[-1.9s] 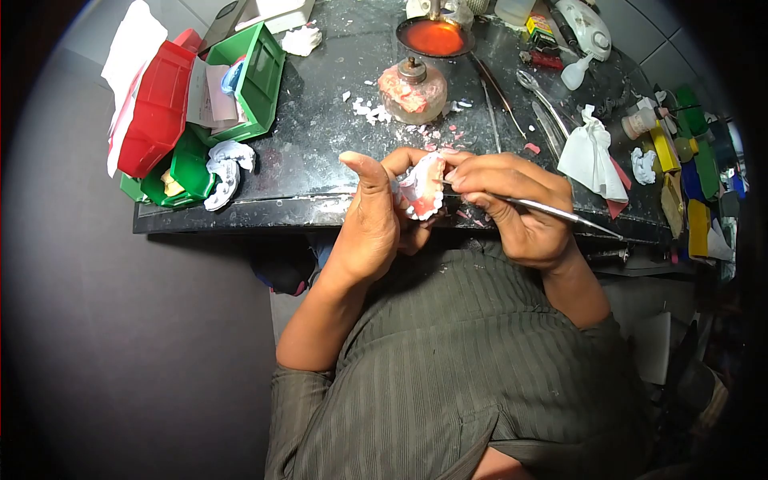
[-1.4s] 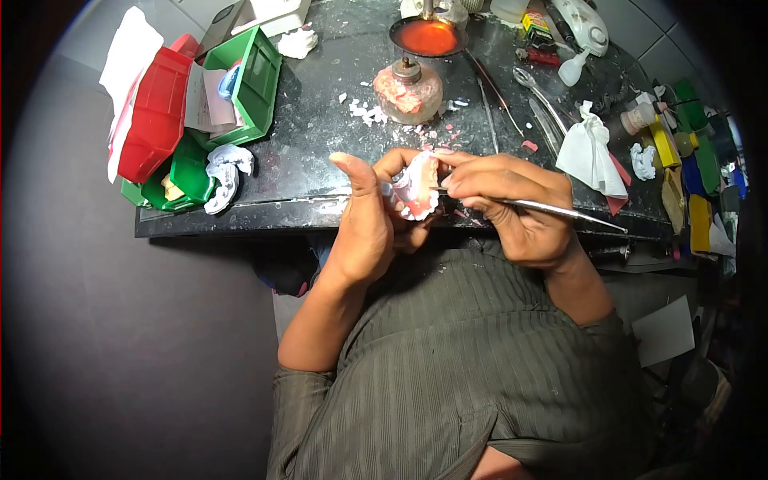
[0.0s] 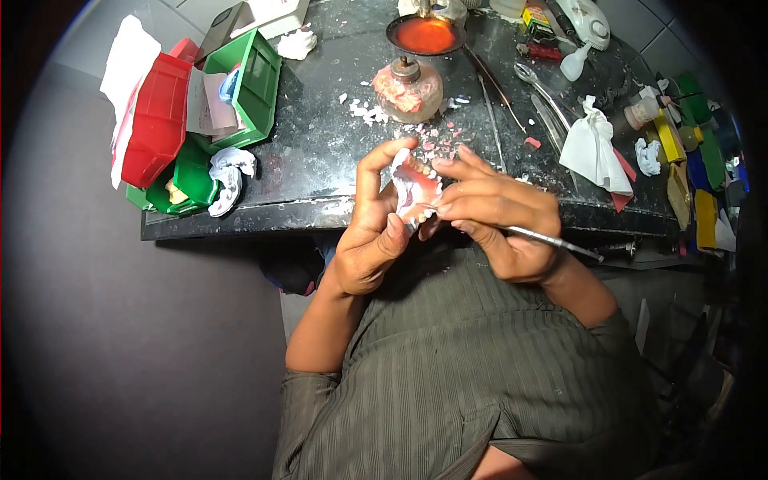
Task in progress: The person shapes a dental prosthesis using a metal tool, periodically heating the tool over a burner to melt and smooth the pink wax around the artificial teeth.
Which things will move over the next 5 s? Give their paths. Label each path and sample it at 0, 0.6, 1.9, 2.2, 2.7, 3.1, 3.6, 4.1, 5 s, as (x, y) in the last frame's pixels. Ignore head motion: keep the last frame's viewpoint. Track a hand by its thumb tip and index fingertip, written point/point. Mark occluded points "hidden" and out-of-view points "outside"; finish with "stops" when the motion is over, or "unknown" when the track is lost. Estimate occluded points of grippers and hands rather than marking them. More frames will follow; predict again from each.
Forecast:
denture model with pink wax: (414, 190) (418, 203) (432, 202) (430, 200) (433, 200) (433, 200) (428, 200) (423, 199) (403, 223)
thin silver metal carving tool: (514, 230) (526, 209) (520, 210) (517, 207) (519, 197) (523, 205) (523, 191) (527, 178) (554, 213)
left hand: (406, 220)/(400, 136) (438, 242)/(397, 154) (448, 253)/(436, 157) (448, 249)/(436, 156) (451, 243)/(448, 161) (452, 244)/(448, 161) (452, 244)/(429, 160) (445, 242)/(410, 159) (448, 276)/(369, 214)
right hand: (460, 214)/(449, 207) (461, 210)/(453, 204) (469, 221)/(457, 218) (473, 220)/(462, 217) (470, 210)/(459, 206) (468, 216)/(455, 211) (467, 199)/(458, 194) (474, 202)/(462, 202) (526, 232)/(504, 203)

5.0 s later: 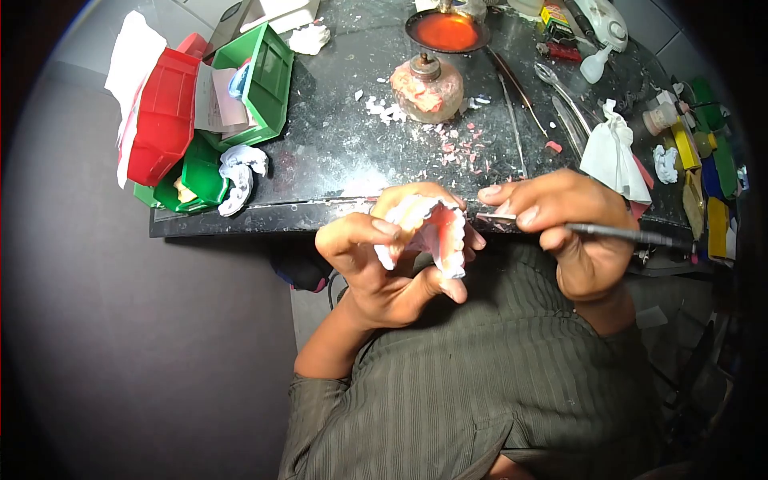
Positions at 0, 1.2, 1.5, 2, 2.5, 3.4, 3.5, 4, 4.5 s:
denture model with pink wax: (425, 233) (435, 218) (436, 217) (442, 213) (443, 213) (452, 213) (451, 216) (452, 214) (424, 211)
thin silver metal carving tool: (582, 229) (559, 241) (561, 234) (558, 217) (556, 208) (547, 197) (541, 214) (542, 209) (586, 141)
left hand: (469, 288)/(390, 223) (468, 266)/(402, 202) (467, 258)/(404, 201) (471, 265)/(412, 192) (473, 258)/(415, 188) (470, 249)/(440, 180) (469, 249)/(440, 178) (467, 246)/(438, 176) (458, 256)/(401, 189)
right hand: (554, 249)/(531, 215) (494, 235)/(485, 228) (495, 235)/(484, 227) (497, 219)/(487, 216) (492, 219)/(481, 217) (496, 207)/(484, 206) (492, 215)/(480, 213) (496, 208)/(482, 211) (575, 158)/(546, 164)

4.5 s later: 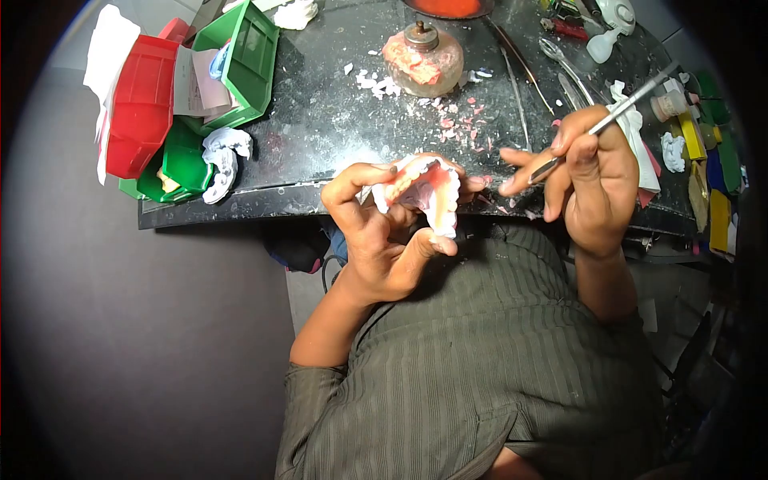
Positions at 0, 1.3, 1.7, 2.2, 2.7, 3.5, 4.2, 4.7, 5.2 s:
denture model with pink wax: (421, 193) (404, 217) (373, 261) (363, 210) (407, 213) (373, 193) (341, 104) (350, 110) (340, 120)
thin silver metal carving tool: (604, 122) (653, 144) (659, 158) (637, 178) (525, 228) (517, 147) (514, 141) stops
wooden-handled wax knife: (516, 55) (516, 55) (516, 55) (516, 55) (516, 55) (516, 55) (516, 55) (516, 55) (536, 37)
left hand: (459, 242)/(395, 169) (462, 274)/(376, 170) (441, 330)/(350, 205) (345, 266)/(374, 163) (404, 252)/(410, 173) (295, 186)/(377, 130) (268, 83)/(352, 55) (280, 86)/(363, 65) (254, 96)/(381, 78)
right hand: (592, 141)/(558, 145) (638, 174)/(598, 164) (616, 191)/(577, 161) (579, 184)/(564, 167) (473, 215)/(471, 197) (516, 166)/(550, 186) (558, 70)/(570, 72) (568, 74)/(577, 79) (535, 42)/(540, 39)

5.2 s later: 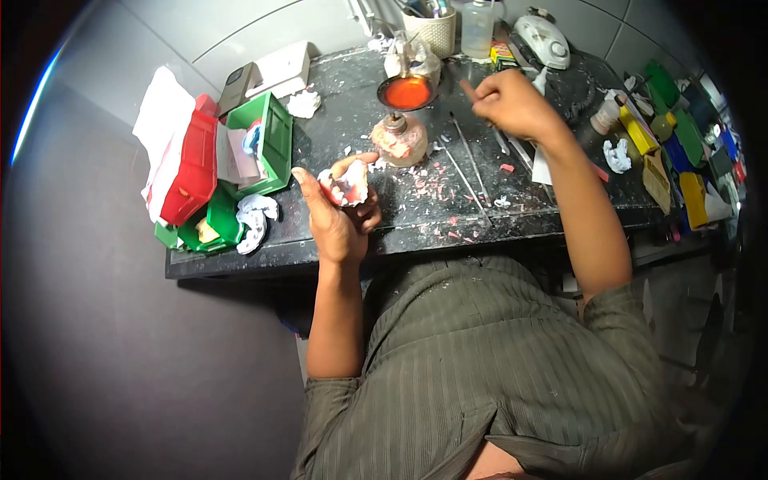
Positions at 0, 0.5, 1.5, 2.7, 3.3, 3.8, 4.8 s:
denture model with pink wax: (346, 186) (359, 184) (356, 200) (363, 187) (370, 182) (372, 190) (376, 194)
wooden-handled wax knife: (478, 103) (501, 71) (477, 89) (490, 92) (502, 81) (499, 97) (466, 153)
left hand: (290, 168)/(370, 156) (302, 166)/(378, 167) (298, 171)/(380, 186) (321, 178)/(378, 158) (354, 202)/(373, 155) (338, 203)/(362, 173) (351, 211)/(360, 176)
right hand: (477, 108)/(482, 104) (510, 65)/(499, 57) (480, 88)/(478, 81) (493, 93)/(487, 82) (502, 85)/(498, 73) (501, 97)/(497, 85) (460, 163)/(459, 147)

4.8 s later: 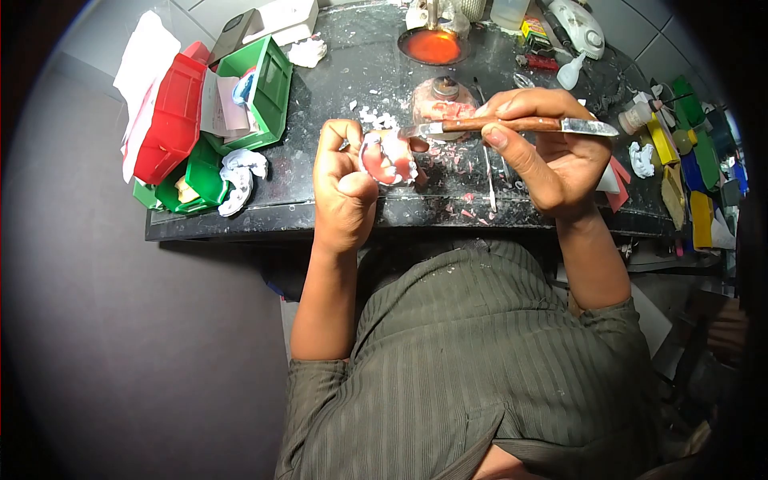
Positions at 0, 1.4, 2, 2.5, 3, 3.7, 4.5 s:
denture model with pink wax: (388, 158) (384, 156) (365, 193) (345, 287) (362, 171) (370, 173) (368, 172)
wooden-handled wax knife: (509, 125) (513, 126) (548, 88) (552, 79) (541, 67) (478, 171) (477, 172)
left hand: (357, 177)/(368, 134) (344, 178)/(372, 136) (268, 214)/(366, 159) (224, 303)/(338, 222) (287, 155)/(356, 149) (324, 172)/(357, 158) (318, 171)/(356, 159)
right hand: (497, 135)/(501, 116) (500, 133)/(506, 116) (547, 91)/(547, 74) (565, 87)/(567, 67) (531, 70)/(536, 52) (466, 176)/(476, 158) (468, 175)/(476, 156)

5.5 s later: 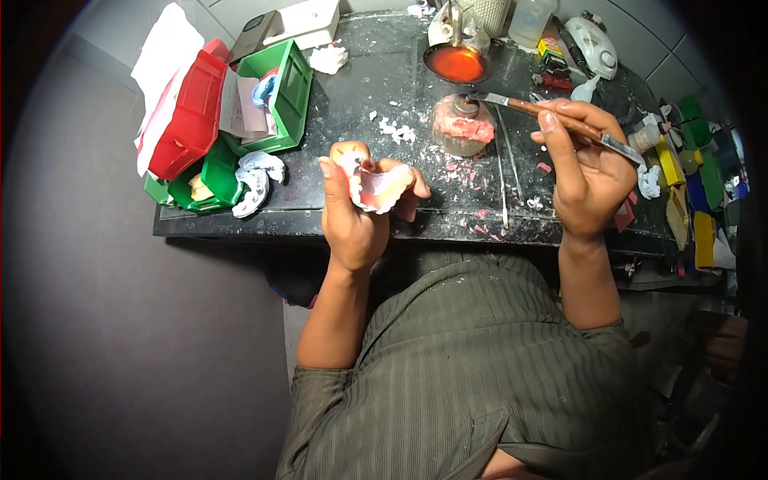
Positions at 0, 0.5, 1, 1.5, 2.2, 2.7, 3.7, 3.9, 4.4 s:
denture model with pink wax: (377, 186) (374, 189) (377, 190) (391, 193) (391, 192) (390, 193) (372, 195) stops
wooden-handled wax knife: (558, 120) (556, 120) (542, 159) (495, 200) (498, 202) (506, 197) (533, 156) (509, 173) (497, 174)
left hand: (314, 161)/(372, 160) (309, 162)/(370, 164) (317, 165)/(372, 165) (345, 180)/(384, 173) (343, 180)/(383, 172) (339, 178)/(381, 172) (305, 161)/(364, 161) stops
right hand: (548, 121)/(557, 104) (543, 120)/(553, 105) (527, 162)/(538, 142) (488, 204)/(496, 189) (493, 207)/(500, 190) (499, 199)/(506, 180) (540, 163)/(543, 137) (515, 179)/(514, 154) (503, 180)/(502, 156)

